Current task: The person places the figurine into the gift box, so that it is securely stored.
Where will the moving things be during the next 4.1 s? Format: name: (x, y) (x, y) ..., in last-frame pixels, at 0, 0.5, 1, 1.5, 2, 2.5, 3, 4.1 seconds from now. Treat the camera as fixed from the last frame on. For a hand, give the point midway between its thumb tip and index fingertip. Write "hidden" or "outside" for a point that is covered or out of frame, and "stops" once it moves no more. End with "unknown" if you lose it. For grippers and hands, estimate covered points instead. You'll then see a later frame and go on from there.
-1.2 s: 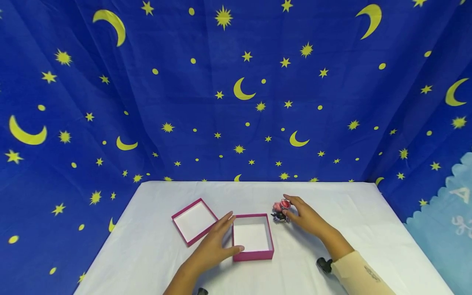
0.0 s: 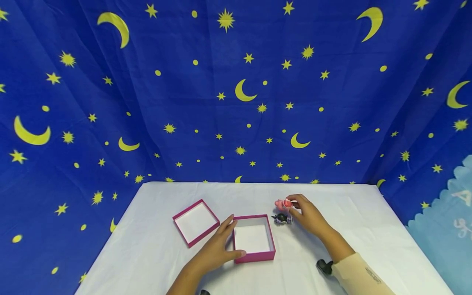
pink figurine: (283, 205) (283, 209) (285, 213) (287, 217) (287, 216) (284, 218) (277, 220) (260, 225)
right hand: (286, 204) (285, 209) (286, 213) (284, 218) (285, 217) (280, 219) (272, 221) (256, 224)

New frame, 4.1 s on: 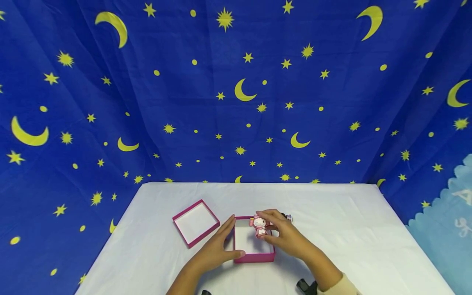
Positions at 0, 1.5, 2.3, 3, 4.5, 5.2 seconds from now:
pink figurine: (260, 225) (246, 236) stops
right hand: (256, 224) (244, 238) (243, 239) (248, 226) (272, 210) (278, 214)

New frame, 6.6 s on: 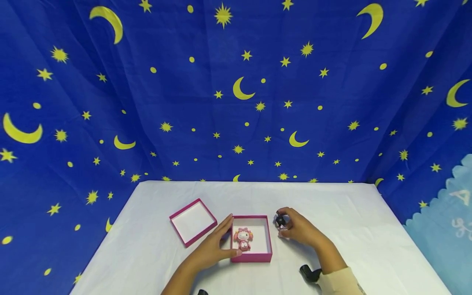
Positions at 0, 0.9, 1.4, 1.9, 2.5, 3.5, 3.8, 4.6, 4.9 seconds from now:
black and purple figurine: (280, 221) (279, 215) (276, 215) (269, 217) (263, 223) (259, 232) (258, 234) stops
right hand: (277, 224) (274, 216) (272, 217) (266, 221) (261, 226) (256, 233) (256, 234) (256, 238) (256, 239)

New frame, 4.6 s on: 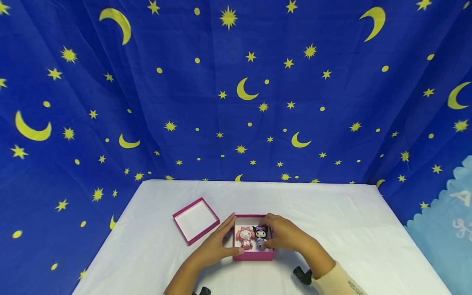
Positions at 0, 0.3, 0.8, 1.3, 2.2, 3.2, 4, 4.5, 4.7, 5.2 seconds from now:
pink gift box lid: (196, 220) (196, 220) (196, 220) (196, 220) (196, 220) (196, 220) (193, 220) (199, 212) (201, 210) (205, 210)

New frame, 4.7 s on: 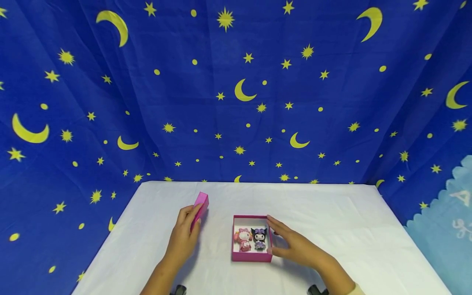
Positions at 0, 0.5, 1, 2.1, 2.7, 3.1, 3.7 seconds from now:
pink gift box lid: (199, 211) (203, 212) (211, 212) (231, 225) (244, 231) (248, 232) (252, 234)
left hand: (199, 212) (196, 208) (194, 206) (214, 215) (226, 222) (231, 224) (234, 228)

